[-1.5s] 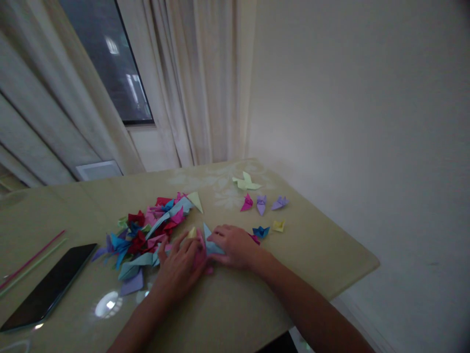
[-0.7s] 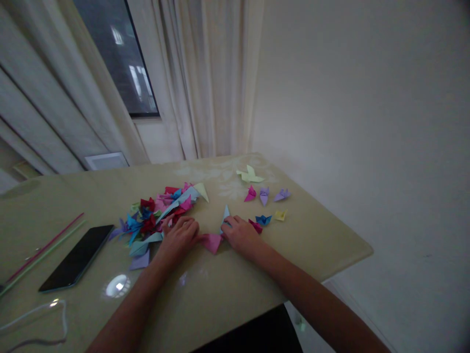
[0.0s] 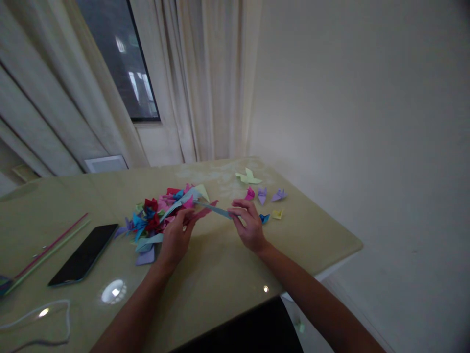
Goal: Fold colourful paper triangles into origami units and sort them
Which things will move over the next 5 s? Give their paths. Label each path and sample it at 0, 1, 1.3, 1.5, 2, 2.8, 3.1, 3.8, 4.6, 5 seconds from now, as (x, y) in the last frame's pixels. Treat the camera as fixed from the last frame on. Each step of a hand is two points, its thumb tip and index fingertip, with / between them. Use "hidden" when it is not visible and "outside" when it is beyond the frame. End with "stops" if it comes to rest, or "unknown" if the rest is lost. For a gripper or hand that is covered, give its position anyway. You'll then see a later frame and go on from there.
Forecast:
light blue paper plane: (219, 210) (230, 220) (218, 212) (220, 214) (222, 211) (220, 219) (225, 219) (226, 219) (248, 252) (250, 254)
pink paper plane: (207, 209) (228, 211) (233, 210) (236, 209) (215, 206) (219, 208) (233, 225) (226, 227) (245, 240) (254, 246)
yellow origami boat: (277, 215) (277, 215) (277, 215) (277, 215) (277, 215) (277, 215) (277, 215) (277, 215) (251, 215) (239, 215)
blue origami boat: (264, 218) (264, 218) (264, 218) (264, 218) (264, 218) (264, 218) (264, 218) (264, 218) (264, 218) (245, 219)
left hand: (195, 218)/(195, 211) (214, 231)/(218, 222) (208, 222)/(207, 214) (209, 221)/(208, 214) (202, 215)/(200, 213) (204, 218)/(202, 212) (213, 223)/(212, 216) (208, 221)/(209, 215) (231, 251)/(234, 251) (235, 260)/(238, 255)
right hand: (234, 214)/(228, 210) (232, 214)/(231, 214) (234, 211)/(226, 208) (228, 215)/(227, 216) (237, 208)/(233, 206) (236, 215)/(228, 213) (240, 212)/(230, 206) (231, 217)/(230, 207) (260, 205)/(260, 211) (233, 223)/(238, 214)

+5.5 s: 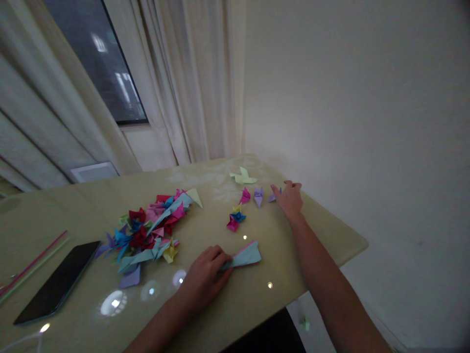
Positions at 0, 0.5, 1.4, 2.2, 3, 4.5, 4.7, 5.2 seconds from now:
pink paper plane: (246, 247) (219, 273) stops
lilac origami bird: (274, 197) (259, 193) hidden hidden (259, 197) stops
light blue paper plane: (165, 215) (176, 203) (185, 186) (247, 255) (242, 258) hidden hidden hidden
light blue paper plane: (138, 258) (138, 258) (138, 258) (138, 258) (173, 209) (240, 257) stops
light blue origami bird: hidden hidden (197, 212) (197, 212) (197, 212) (198, 211) (220, 204) (260, 186)
left hand: (231, 269)/(234, 265) (172, 210)/(176, 206) (178, 195)/(176, 194) (232, 260)/(233, 245) (169, 212)/(169, 213) (194, 211)/(196, 213) (210, 213)/(215, 210) (188, 227)/(185, 214)
right hand: (274, 185)/(284, 182) (258, 195)/(256, 187) (249, 193)/(245, 184) (246, 193)/(242, 192) (232, 203)/(228, 201) (230, 208)/(225, 205) (233, 201)/(229, 197) (267, 180)/(265, 182)

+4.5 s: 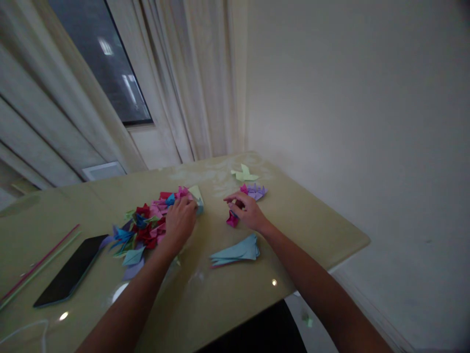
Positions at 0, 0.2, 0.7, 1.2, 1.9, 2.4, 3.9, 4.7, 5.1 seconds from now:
light blue origami bird: (198, 207) (219, 200) (260, 183) (266, 196) (256, 196) (248, 197) stops
magenta origami bird: hidden hidden (190, 215) (185, 214) (257, 182) (282, 192) hidden (259, 195) (259, 195)
red origami boat: hidden hidden hidden hidden hidden (174, 224) (230, 202) (246, 211) (254, 215)
left hand: (195, 207)/(197, 209) (209, 209)/(214, 206) (189, 222)/(186, 210) (185, 222)/(182, 212) (180, 224)/(175, 215) (175, 227)/(175, 224) (181, 223)/(180, 220) (196, 217)/(196, 215) (197, 222)/(199, 214)
right hand: (229, 204)/(224, 201) (231, 197)/(228, 193) (266, 176)/(265, 178) (268, 181)/(269, 182) (259, 182)/(256, 182) (281, 193)/(279, 194) (235, 201)/(234, 202) (211, 229)/(214, 216) (204, 223)/(201, 219)

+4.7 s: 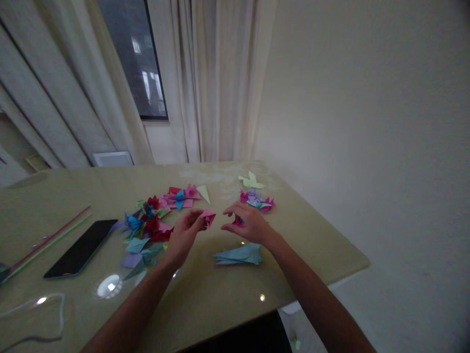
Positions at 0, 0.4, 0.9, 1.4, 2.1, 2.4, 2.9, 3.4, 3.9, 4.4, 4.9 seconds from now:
pink origami boat: (208, 218) (211, 216) (220, 214) (220, 215) stops
red origami boat: hidden hidden (176, 235) (193, 218) (210, 215) (220, 208) (220, 226) stops
red origami boat: hidden hidden hidden hidden hidden hidden hidden (207, 218) (218, 213) (227, 208) hidden
pink paper plane: hidden hidden hidden hidden hidden hidden hidden (165, 225) (165, 225) (188, 225) (203, 215)
left hand: (207, 214)/(206, 212) (206, 219)/(208, 213) (175, 228)/(172, 226) (191, 208)/(191, 205) (210, 216)/(208, 212) (192, 216)/(191, 212) (180, 228)/(185, 224) (205, 214)/(202, 210) (206, 217)/(206, 213) (189, 232)/(194, 223) (201, 218)/(198, 205)
right hand: (220, 228)/(223, 216) (213, 221)/(210, 217) (223, 214)/(222, 216) (210, 224)/(211, 213) (212, 223)/(214, 215) (226, 212)/(226, 212) (226, 227)/(225, 225) (210, 239)/(211, 213) (222, 216)/(222, 217) (230, 207)/(231, 209) (217, 215)/(217, 207)

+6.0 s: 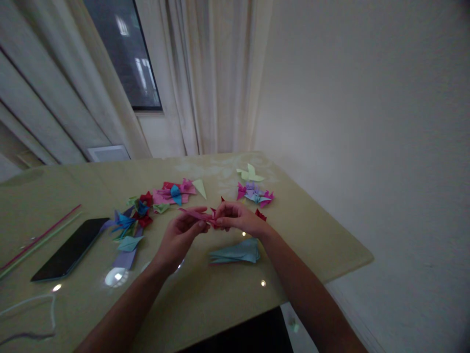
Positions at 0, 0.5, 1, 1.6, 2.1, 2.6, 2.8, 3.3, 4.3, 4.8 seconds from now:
pink paper plane: (200, 216) (244, 250) (237, 250) stops
light blue origami bird: (177, 253) (177, 253) (179, 227) (222, 212) (284, 184) (281, 193) (280, 197) stops
pale yellow origami boat: (162, 268) (162, 268) (162, 268) (161, 259) (160, 251) (203, 222) (209, 217) (219, 204) (225, 209) (228, 211)
light green origami boat: (161, 208) (161, 208) (161, 208) (161, 208) (161, 208) (161, 208) (161, 208) (161, 208) (203, 220) (232, 202)
red origami boat: hidden hidden hidden (146, 223) (146, 223) (146, 223) (146, 223) (146, 223) (146, 223) (164, 223)
left hand: (207, 220)/(207, 213) (239, 242)/(239, 243) (179, 222)/(180, 223) (211, 209)/(210, 200) (170, 250)/(171, 239) (207, 225)/(205, 212) (214, 218)/(212, 217) (193, 214)/(195, 211) (200, 222)/(203, 215) (142, 219)/(146, 216)
right hand: (215, 224)/(216, 220) (239, 198)/(237, 195) (223, 208)/(221, 205) (221, 210)/(220, 205) (284, 184)/(284, 185) (261, 184)/(259, 182) (211, 232)/(213, 216) (224, 205)/(222, 206) (208, 219)/(205, 220) (235, 200)/(234, 203)

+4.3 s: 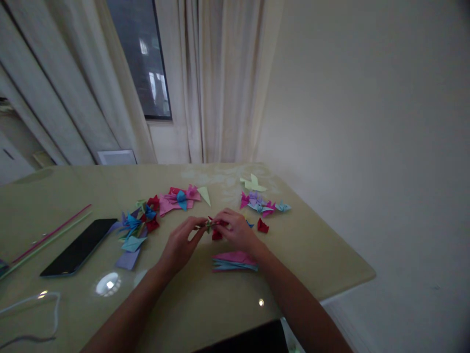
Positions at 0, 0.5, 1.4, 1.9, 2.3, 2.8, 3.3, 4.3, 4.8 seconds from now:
light green origami boat: (208, 225) (235, 209) (236, 212) stops
red origami boat: (152, 226) (172, 226) (208, 227) (248, 211) stops
blue origami boat: (151, 214) (151, 214) (151, 214) (173, 217) (189, 219) (210, 234) (223, 237) (225, 240) (225, 240)
blue origami bird: (132, 223) (132, 223) (132, 223) (132, 223) (132, 223) (132, 223) (165, 223) (211, 224) (230, 197)
light green origami bird: hidden hidden (132, 246) (95, 255) stops
left hand: (205, 227)/(207, 221) (149, 221)/(151, 219) (205, 227)/(206, 228) (160, 220)/(163, 217) (191, 218)/(192, 215) (209, 228)/(210, 226) (165, 220)/(168, 220) (203, 233)/(212, 221) (171, 222)/(167, 218)
right hand: (213, 225)/(210, 225) (238, 208)/(237, 210) (209, 227)/(208, 226) (251, 210)/(252, 212) (221, 218)/(223, 214) (214, 233)/(213, 231) (230, 235)/(231, 235) (218, 223)/(216, 223) (234, 197)/(234, 199)

